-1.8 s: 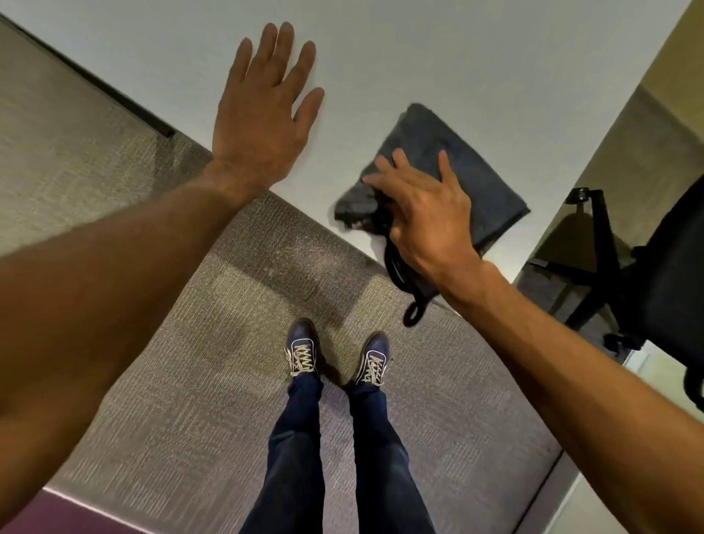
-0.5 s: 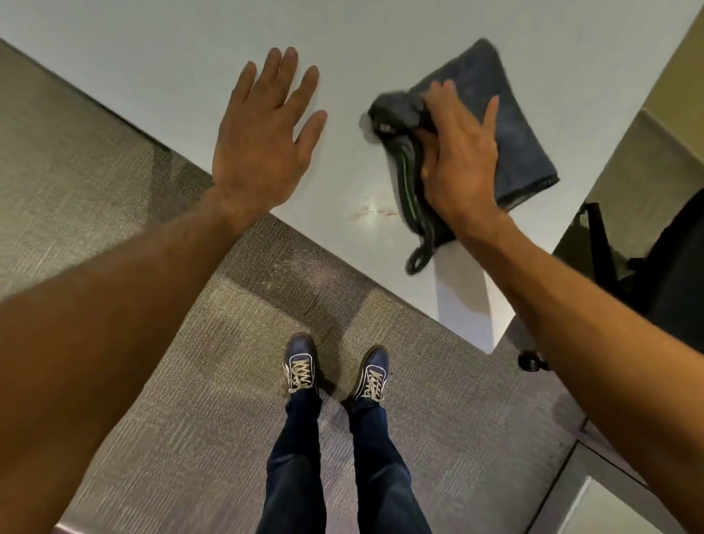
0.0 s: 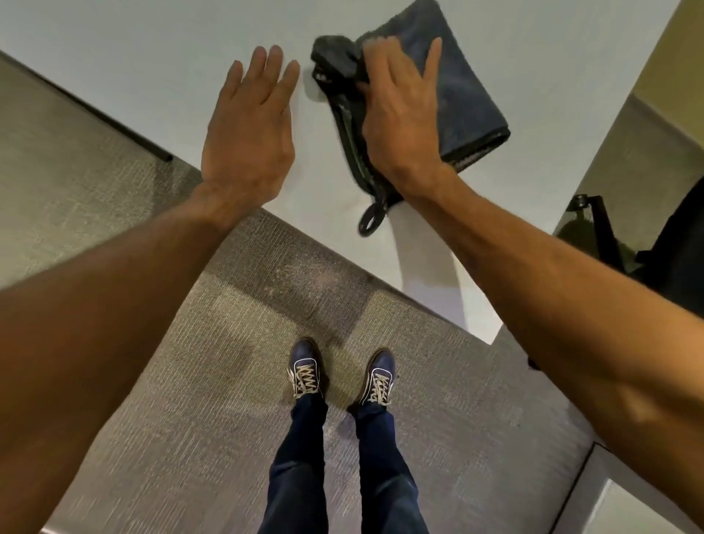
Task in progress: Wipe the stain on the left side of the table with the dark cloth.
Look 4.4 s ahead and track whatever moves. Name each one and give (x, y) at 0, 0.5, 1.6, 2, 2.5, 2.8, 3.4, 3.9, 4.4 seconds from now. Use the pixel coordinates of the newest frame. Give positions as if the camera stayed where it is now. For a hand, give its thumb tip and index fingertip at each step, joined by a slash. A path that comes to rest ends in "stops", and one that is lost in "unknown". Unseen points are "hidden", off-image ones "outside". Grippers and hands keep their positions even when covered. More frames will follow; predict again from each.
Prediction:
dark grey and green cloth: (409, 101) (402, 122) (441, 153) (448, 234) (474, 216) (478, 242) (487, 244) (480, 235) (454, 250)
left hand: (283, 100)/(287, 53) (282, 98)/(284, 53) (279, 104)/(282, 57) (282, 96)/(284, 56) (283, 97)/(285, 56) (282, 98)/(285, 57) (299, 103)/(286, 56) (301, 103)/(287, 57) (304, 105)/(289, 53)
right hand: (381, 83)/(369, 52) (368, 121)/(384, 67) (513, 168)/(507, 181) (522, 294)/(504, 266) (394, 234)/(383, 193) (399, 250)/(395, 208) (425, 259)/(403, 209) (430, 262)/(396, 217) (374, 286)/(361, 249)

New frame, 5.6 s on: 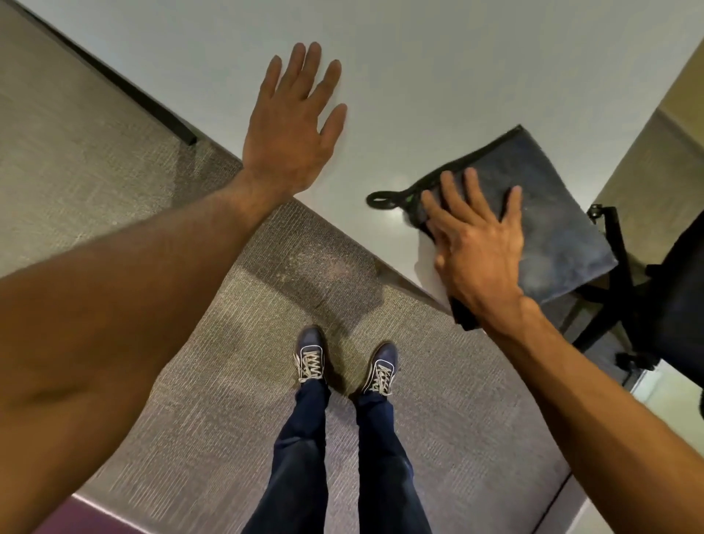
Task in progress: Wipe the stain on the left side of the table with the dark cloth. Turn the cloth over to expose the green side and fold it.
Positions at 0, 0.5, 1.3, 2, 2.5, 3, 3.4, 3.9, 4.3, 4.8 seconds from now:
dark grey and green cloth: (508, 222) (446, 208) (483, 207) (476, 216) (450, 196) (449, 187) (469, 231) (448, 239) (452, 257) (481, 267)
left hand: (342, 105)/(330, 58) (341, 104)/(330, 57) (341, 103)/(330, 58) (342, 102)/(329, 58) (343, 104)/(330, 57) (343, 103)/(330, 56) (343, 103)/(330, 58) (336, 110)/(330, 64) (383, 280)/(353, 254) (391, 259)/(393, 250)
right hand: (442, 237)/(429, 191) (381, 238)/(365, 198) (411, 244)/(404, 210) (401, 253)/(391, 223) (371, 222)/(369, 191) (364, 217)/(361, 183) (388, 257)/(395, 203) (500, 224)/(522, 203) (503, 260)/(530, 249) (562, 255)/(573, 277)

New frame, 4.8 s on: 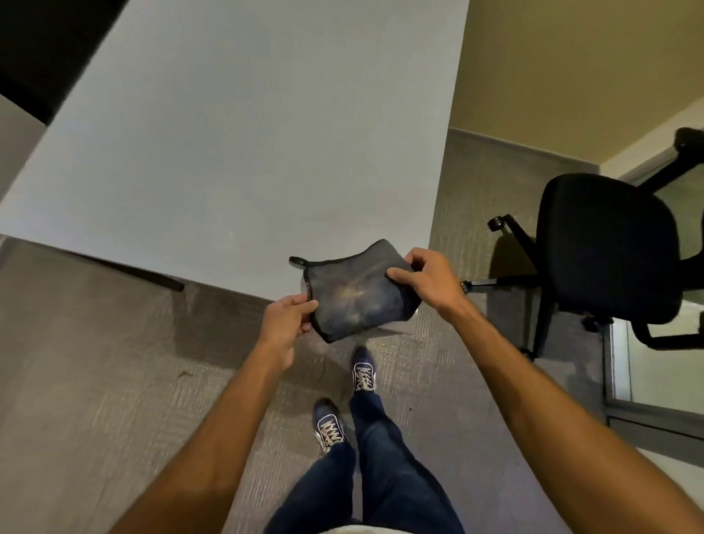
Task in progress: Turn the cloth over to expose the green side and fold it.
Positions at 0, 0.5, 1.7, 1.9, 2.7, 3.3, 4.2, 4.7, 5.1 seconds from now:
dark grey and green cloth: (359, 292) (361, 239) (319, 218) (326, 224) (316, 205) (310, 191) (328, 212) (315, 189) (330, 226)
left hand: (314, 307)/(315, 302) (318, 242)/(314, 219) (317, 214)/(325, 195) (324, 200)/(320, 192) (196, 194)/(198, 189) (168, 186)/(172, 174) (230, 198)/(228, 200) (189, 184)/(188, 175) (225, 266)/(232, 252)
right hand: (387, 271)/(402, 278) (397, 221)/(390, 214) (329, 210)/(337, 206) (335, 203)/(332, 212) (420, 179)/(410, 167) (426, 182)/(418, 159) (413, 170)/(417, 170) (427, 176)/(419, 168) (428, 235)/(431, 222)

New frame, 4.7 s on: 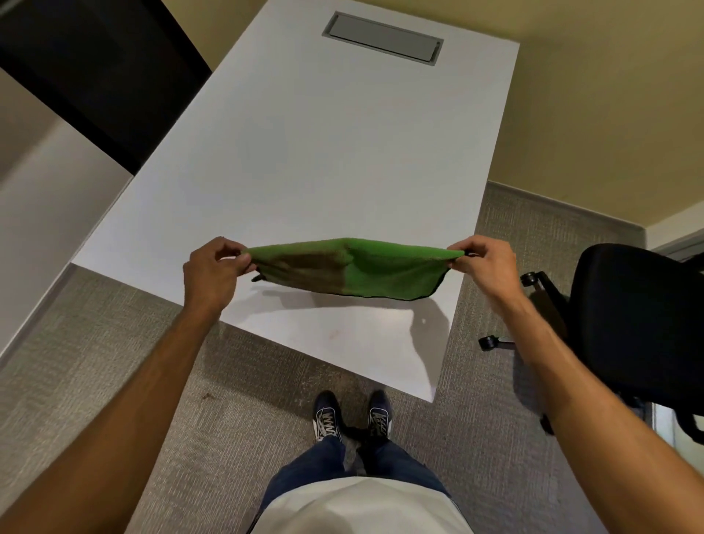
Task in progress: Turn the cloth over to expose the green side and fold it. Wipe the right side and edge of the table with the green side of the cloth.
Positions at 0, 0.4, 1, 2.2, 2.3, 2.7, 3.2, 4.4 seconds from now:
dark grey and green cloth: (352, 269) (361, 295) (339, 304) (329, 286) (328, 286) (358, 239) (345, 303) (333, 276)
left hand: (245, 257)/(246, 252) (265, 323)/(273, 312) (309, 334)/(312, 326) (298, 270)/(304, 261) (295, 258)/(301, 249) (305, 252)/(311, 236) (294, 314)/(288, 295) (277, 287)/(269, 267)
right hand: (456, 262)/(449, 256) (454, 313)/(458, 298) (347, 309)/(343, 295) (357, 313)/(358, 287) (370, 299)/(367, 289) (393, 266)/(390, 265) (319, 333)/(339, 339) (318, 291)/(322, 273)

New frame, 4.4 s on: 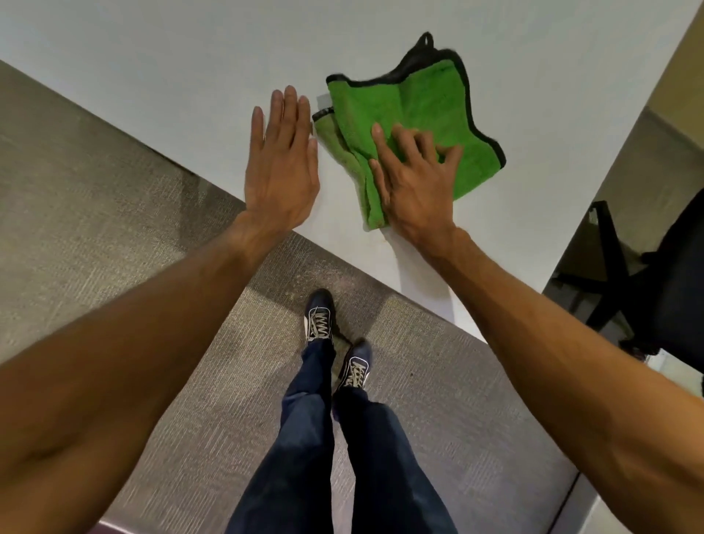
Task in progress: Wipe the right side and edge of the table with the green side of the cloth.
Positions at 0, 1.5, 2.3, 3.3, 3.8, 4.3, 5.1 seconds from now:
dark grey and green cloth: (407, 138) (415, 188) (429, 218) (410, 212) (429, 225) (394, 212) (408, 207)
left hand: (309, 137)/(296, 95) (338, 166)/(325, 116) (338, 169)/(327, 123) (335, 175)/(326, 121) (329, 169)/(325, 122) (342, 186)/(325, 124) (327, 170)/(326, 122)
right hand: (378, 158)/(386, 129) (400, 223)/(390, 211) (412, 241)/(413, 238) (392, 235)/(393, 235) (406, 247)/(414, 244) (372, 231)/(371, 229) (366, 245)/(370, 202)

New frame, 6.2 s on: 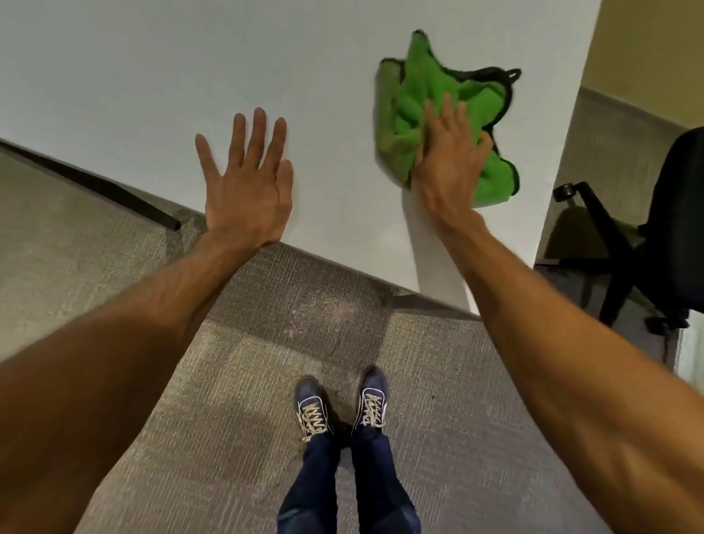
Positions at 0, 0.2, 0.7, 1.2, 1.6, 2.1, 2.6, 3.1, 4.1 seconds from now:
dark grey and green cloth: (442, 127) (375, 200) (428, 150) (399, 228) (464, 167) (401, 195) (492, 248) (607, 266) (531, 214)
left hand: (285, 162)/(276, 120) (280, 166)/(275, 122) (282, 163)/(275, 121) (286, 163)/(277, 120) (285, 164)/(272, 120) (272, 157)/(263, 119) (424, 184)/(415, 139) (533, 211)/(531, 172) (527, 208)/(529, 173)
right hand: (419, 134)/(427, 98) (367, 229)/(355, 192) (414, 162)/(416, 125) (387, 260)/(386, 234) (420, 153)/(443, 128) (383, 214)/(381, 179) (474, 275)/(487, 239) (596, 276)/(612, 255) (537, 223)/(534, 205)

